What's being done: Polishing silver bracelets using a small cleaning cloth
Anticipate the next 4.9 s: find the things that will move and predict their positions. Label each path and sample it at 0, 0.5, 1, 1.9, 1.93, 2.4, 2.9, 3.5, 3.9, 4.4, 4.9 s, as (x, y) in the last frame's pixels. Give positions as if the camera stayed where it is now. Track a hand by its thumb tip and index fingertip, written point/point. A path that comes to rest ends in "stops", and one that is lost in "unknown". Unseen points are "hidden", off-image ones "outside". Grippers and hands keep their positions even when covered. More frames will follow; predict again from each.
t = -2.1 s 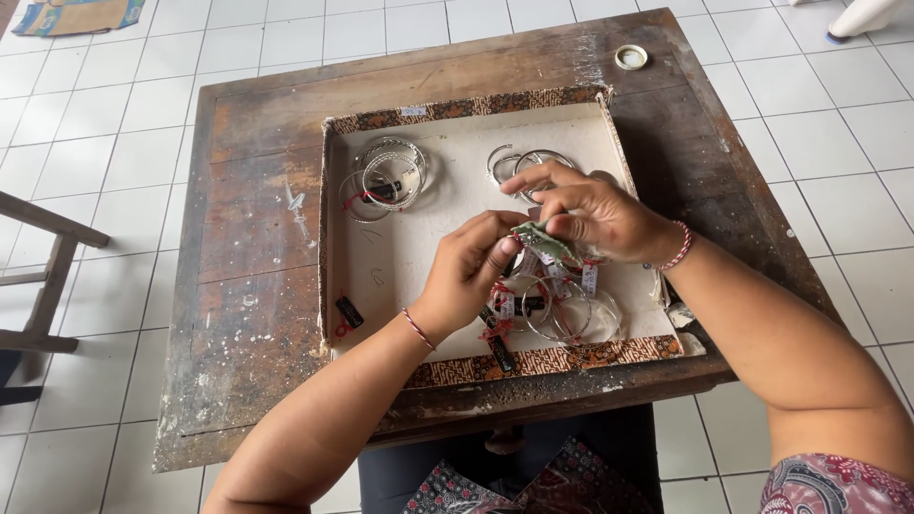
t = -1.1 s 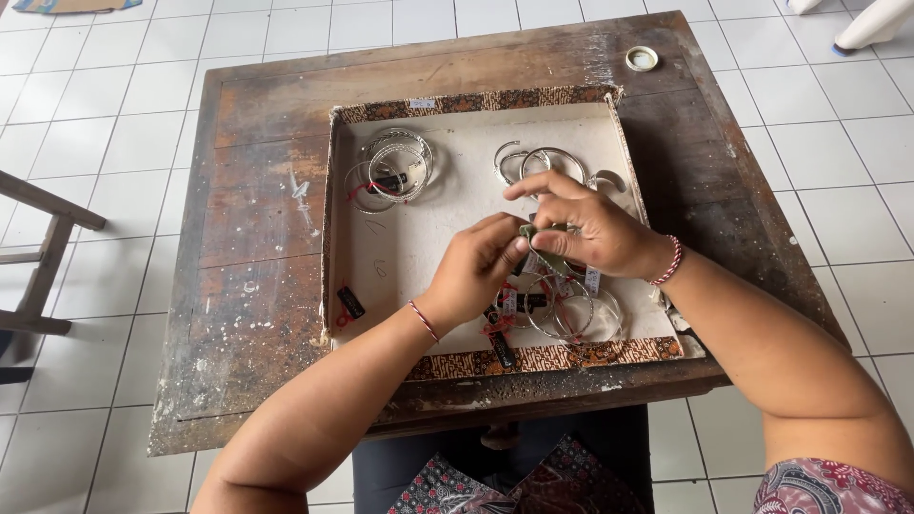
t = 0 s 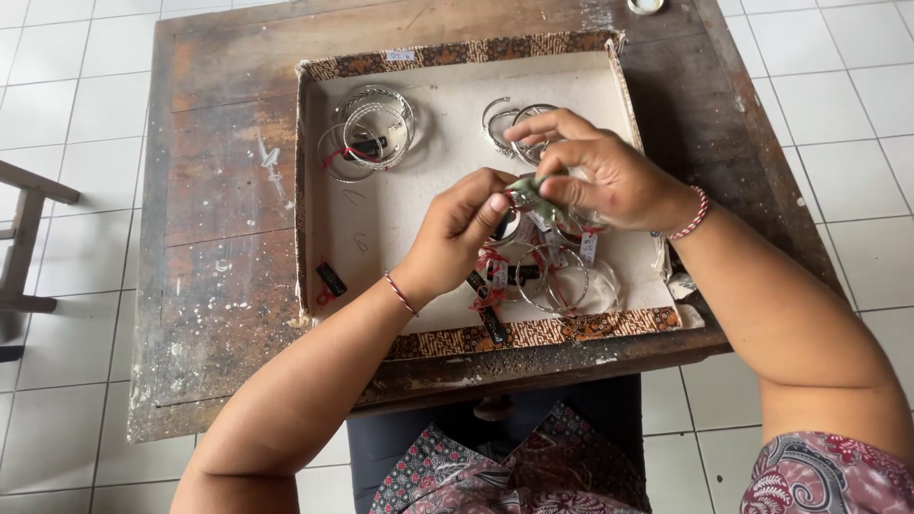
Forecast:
small green polishing cloth: (534, 196) (535, 218) (551, 198) (545, 206) (545, 201) (529, 195) (518, 203) (515, 200) (513, 206) (516, 202) (515, 214)
left hand: (503, 193)/(506, 219) (516, 208)/(529, 209) (501, 200)/(509, 217) (504, 200)/(515, 220) (502, 199)/(513, 218) (514, 199)/(515, 159) (487, 180)/(497, 152) (488, 181)/(501, 144) (482, 177)/(507, 157) (483, 176)/(510, 154) (485, 191)/(513, 158)
right hand: (536, 187)/(545, 199) (535, 213)/(535, 219) (567, 187)/(553, 189) (553, 195)/(551, 206) (558, 192)/(550, 199) (539, 204)/(539, 195) (522, 205)/(519, 207) (520, 202)/(512, 196) (519, 214)/(516, 206) (525, 210)/(522, 209) (520, 224)/(528, 222)

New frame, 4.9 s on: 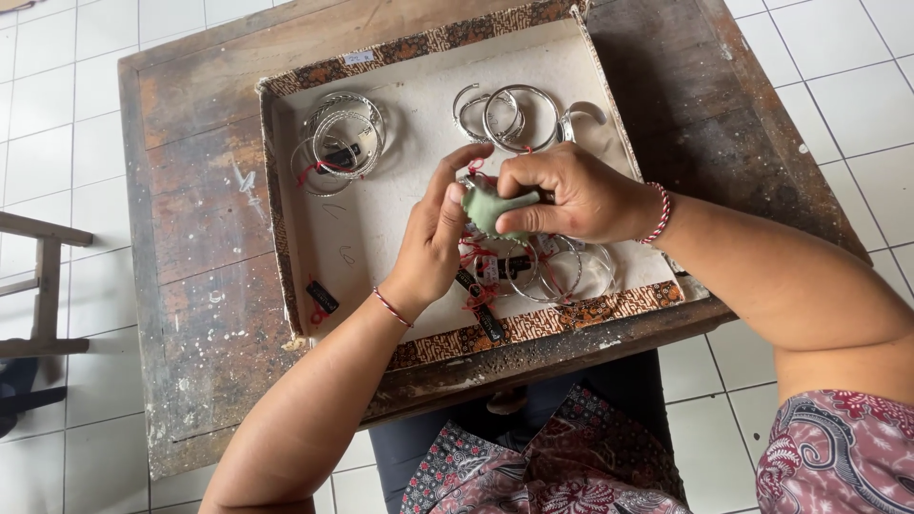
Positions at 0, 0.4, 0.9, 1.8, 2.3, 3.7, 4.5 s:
small green polishing cloth: (491, 208) (491, 211) (493, 212) (502, 204) (495, 198) (501, 187) (506, 181)
left hand: (455, 189)/(482, 149) (449, 187)/(488, 156) (455, 185)/(496, 162) (465, 188)/(498, 163) (473, 195)/(488, 155) (461, 174)/(468, 131) (474, 180)/(469, 141)
right hand: (497, 219)/(507, 215) (495, 222)/(508, 214) (500, 222)/(505, 215) (497, 207)/(514, 212) (490, 209)/(501, 207) (494, 202)/(514, 199) (496, 195)/(518, 195)

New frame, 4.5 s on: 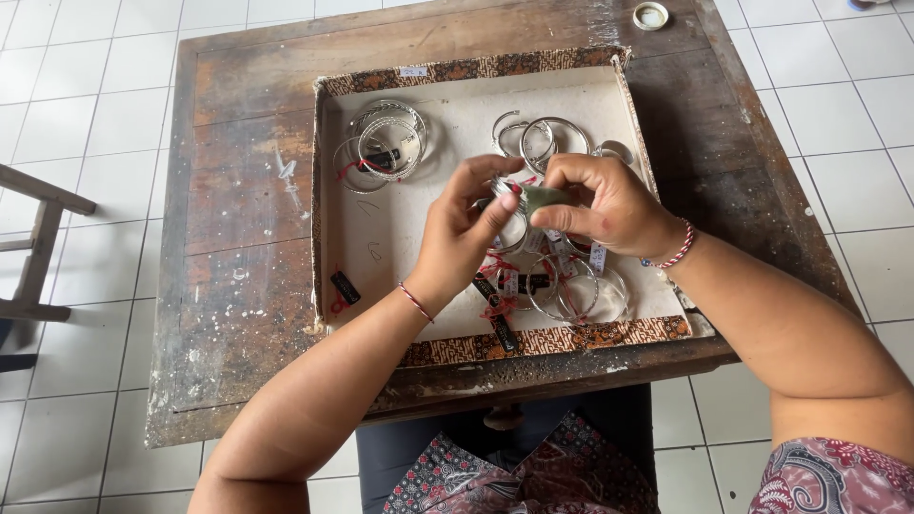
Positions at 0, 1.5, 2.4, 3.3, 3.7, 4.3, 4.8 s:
left hand: (516, 197)/(515, 160) (498, 181)/(509, 166) (507, 194)/(514, 174) (509, 189)/(513, 162) (511, 192)/(520, 172) (507, 195)/(513, 191) (501, 187)/(511, 199)
right hand: (534, 212)/(553, 215) (528, 198)/(535, 196) (536, 201)/(550, 201) (531, 217)/(535, 213) (540, 195)/(552, 209) (571, 162)/(545, 172) (537, 199)/(539, 207)

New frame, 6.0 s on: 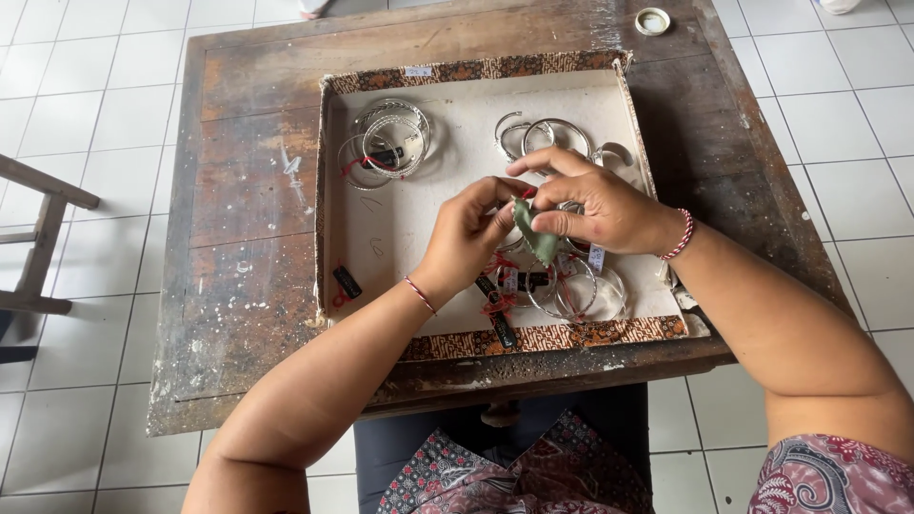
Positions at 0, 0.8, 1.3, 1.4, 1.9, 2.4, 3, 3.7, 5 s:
small green polishing cloth: (536, 233) (542, 237) (542, 230) (537, 218) (538, 205) (540, 222) (540, 209) (537, 219) (546, 204)
left hand: (525, 200)/(524, 204) (526, 203)/(527, 212) (520, 192)/(525, 202) (508, 183)/(515, 199) (495, 185)/(502, 201) (518, 188)/(524, 203) (506, 184)/(511, 202) (521, 199)/(526, 208) (514, 181)/(516, 197)
right hand: (529, 222)/(543, 232) (532, 232)/(547, 236) (533, 214)/(548, 226) (545, 202)/(548, 210) (547, 190)/(549, 206) (532, 206)/(544, 222) (541, 204)/(552, 213) (536, 225)/(552, 220) (542, 211)/(552, 209)

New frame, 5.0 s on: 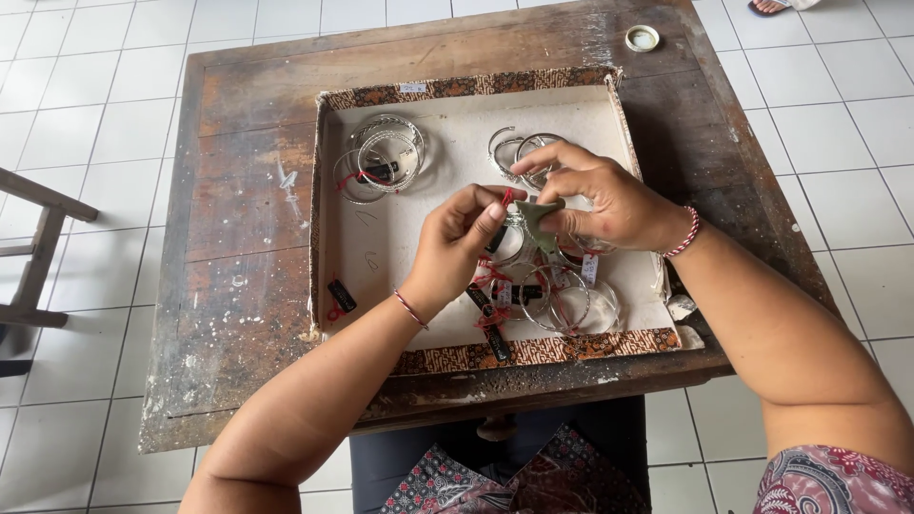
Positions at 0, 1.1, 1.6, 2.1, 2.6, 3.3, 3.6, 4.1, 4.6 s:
left hand: (507, 199)/(509, 214) (516, 215)/(517, 229) (499, 200)/(504, 217) (507, 205)/(511, 219) (513, 211)/(514, 225) (503, 203)/(507, 218) (497, 207)/(503, 222) (500, 197)/(507, 215) (488, 195)/(497, 214)
right hand: (535, 228)/(544, 225) (527, 235)/(548, 248) (539, 227)/(547, 229) (538, 231)/(550, 233) (531, 243)/(546, 245) (540, 229)/(547, 225) (535, 227)/(549, 235) (535, 227)/(549, 229) (545, 224)/(547, 227)

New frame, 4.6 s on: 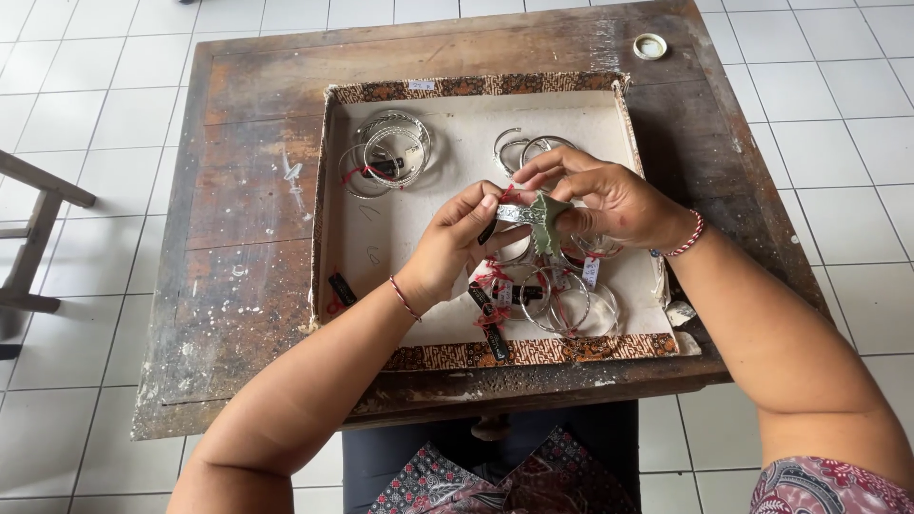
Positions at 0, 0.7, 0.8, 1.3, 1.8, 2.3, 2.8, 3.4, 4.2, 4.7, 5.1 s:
small green polishing cloth: (547, 221) (535, 221) (531, 219) (529, 233) (533, 235) (533, 230) (529, 231) (530, 235) (533, 234) (532, 232) (571, 168)
left hand: (495, 195)/(503, 213) (516, 213)/(521, 188) (514, 212)/(520, 188) (528, 227)/(529, 191) (531, 232)/(534, 193) (522, 221)/(527, 193) (520, 221)/(525, 188) (527, 228)/(528, 191) (525, 233)/(529, 199) (518, 234)/(529, 199) (484, 187)/(514, 188)
right hand: (550, 225)/(551, 229) (536, 230)/(537, 230) (536, 220)/(540, 223) (533, 235)/(543, 238) (537, 233)/(545, 242) (537, 231)/(548, 234) (531, 236)/(544, 239) (528, 246)/(548, 243) (531, 240)/(548, 242) (534, 248)/(549, 236) (579, 168)/(573, 168)

